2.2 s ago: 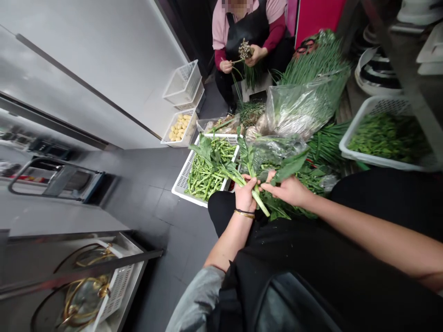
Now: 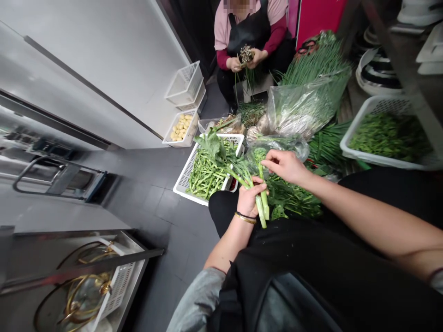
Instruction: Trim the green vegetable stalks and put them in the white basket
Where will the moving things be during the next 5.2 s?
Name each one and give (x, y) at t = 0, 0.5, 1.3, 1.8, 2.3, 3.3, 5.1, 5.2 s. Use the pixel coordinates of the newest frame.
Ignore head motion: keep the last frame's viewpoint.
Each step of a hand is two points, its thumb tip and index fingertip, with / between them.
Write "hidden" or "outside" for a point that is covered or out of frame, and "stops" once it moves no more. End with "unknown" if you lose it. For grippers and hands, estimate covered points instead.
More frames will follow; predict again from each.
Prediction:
bunch of leafy green stalks: (253, 183) (258, 181) (255, 185) (257, 182) (262, 181) (249, 170) hidden (247, 173)
left hand: (269, 185)/(262, 182) (267, 190)/(262, 189) (264, 182)/(258, 185) (272, 184)/(266, 186) (263, 182)/(265, 184) (248, 169)/(260, 180) unknown
right hand: (261, 162)/(267, 167) (268, 166)/(274, 171) (262, 182)/(268, 185) (268, 175)/(276, 179) (268, 165)/(273, 168) (256, 167)/(256, 169) (263, 188)/(257, 184) (264, 187)/(261, 187)

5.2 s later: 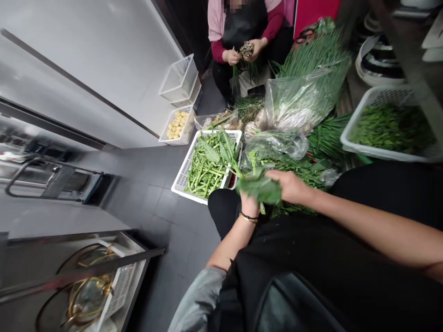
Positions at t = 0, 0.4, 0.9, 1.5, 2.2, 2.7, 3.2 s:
bunch of leafy green stalks: (246, 172) (252, 169) (184, 158) (263, 160) (261, 169) (256, 172) (256, 178)
left hand: (256, 178)/(256, 181) (259, 178)/(259, 181) (199, 167)/(200, 169) (268, 176)/(265, 180) (259, 177)/(265, 184) (254, 175)/(257, 175) (259, 177)/(259, 181)
right hand: (264, 185)/(261, 185) (258, 172)/(267, 179) (294, 197)/(297, 192) (261, 163)/(270, 171) (261, 171)/(268, 177) (272, 180)/(276, 186) (269, 182)/(275, 190)

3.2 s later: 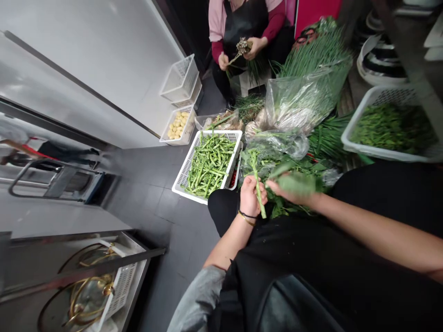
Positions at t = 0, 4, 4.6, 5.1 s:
clear plastic bag of broccolini: (277, 146) (271, 143) (272, 143) (265, 132)
left hand: (258, 176)/(258, 181) (256, 163)/(256, 166) (243, 166)/(243, 166) (242, 157)/(241, 155)
right hand: (269, 182)/(275, 190) (268, 175)/(269, 177) (266, 177)/(266, 177) (260, 175)/(260, 175)

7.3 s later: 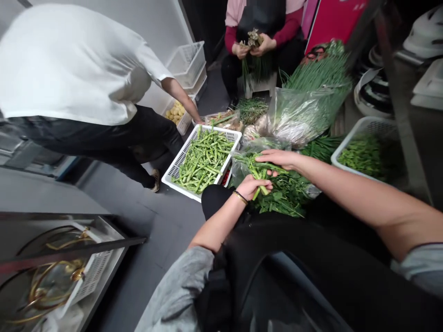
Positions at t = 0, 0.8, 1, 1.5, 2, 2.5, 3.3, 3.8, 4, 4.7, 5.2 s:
bunch of short broccolini stalks: (260, 173) (253, 179) (243, 178) (251, 181) (232, 175) (245, 178) (251, 178) (251, 180) (250, 180) (187, 157) (244, 168)
left hand: (271, 182)/(271, 177) (262, 181)/(259, 181) (255, 178)/(251, 178) (261, 182)/(256, 183) (244, 172)/(240, 173) (259, 180)/(253, 177) (268, 186)/(260, 183) (255, 177)/(255, 185) (257, 180)/(257, 186) (198, 155)/(198, 159) (257, 174)/(254, 172)
right hand: (255, 160)/(258, 162) (263, 154)/(258, 158) (260, 165)/(260, 173) (269, 192)/(260, 188) (279, 206)/(284, 203) (261, 170)/(266, 178) (271, 165)/(276, 173) (267, 174)/(266, 173) (261, 174)/(265, 176) (335, 142)/(337, 145) (250, 169)/(253, 170)

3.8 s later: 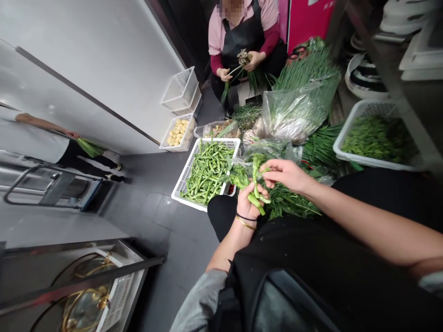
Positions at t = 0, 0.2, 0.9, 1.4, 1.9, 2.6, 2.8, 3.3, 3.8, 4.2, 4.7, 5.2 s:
bunch of short broccolini stalks: (251, 183) (249, 183) (190, 170) (243, 172) (242, 182) (244, 183) (238, 183) (244, 184) (248, 184) (247, 183) (217, 178) (217, 180)
left hand: (253, 180)/(256, 187) (256, 182)/(257, 188) (200, 166)/(200, 170) (256, 177)/(254, 175) (255, 183)/(251, 185) (258, 183)/(253, 186) (250, 181)/(247, 184) (254, 183)/(253, 180) (258, 186)/(256, 181) (252, 185)/(255, 184) (225, 174)/(225, 174) (221, 181)/(227, 176)
right hand: (263, 175)/(264, 174) (257, 176)/(263, 177) (329, 132)/(333, 134) (249, 173)/(253, 173) (259, 164)/(264, 164) (255, 166)/(262, 173) (262, 204)/(265, 203) (259, 185)/(265, 188) (257, 171)/(264, 178) (262, 166)/(273, 173) (266, 179)/(263, 174) (328, 138)/(354, 126)

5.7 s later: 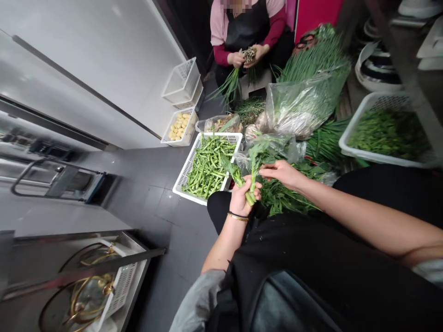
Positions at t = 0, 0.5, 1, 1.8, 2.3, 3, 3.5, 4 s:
bunch of short broccolini stalks: (246, 178) (245, 178) (243, 180) (253, 178) (255, 178) (242, 180) (214, 174) hidden
left hand: (253, 179)/(253, 179) (254, 178)/(250, 181) (250, 179)/(245, 182) (262, 179)/(259, 180) (260, 180)/(262, 186) (242, 178)/(241, 181) (221, 173)/(220, 176) unknown
right hand: (258, 171)/(261, 174) (258, 178)/(269, 183) (277, 207)/(284, 201) (257, 169)/(266, 173) (264, 167)/(266, 179) (265, 186)/(269, 189) (295, 153)/(301, 147) (256, 194)/(258, 196)

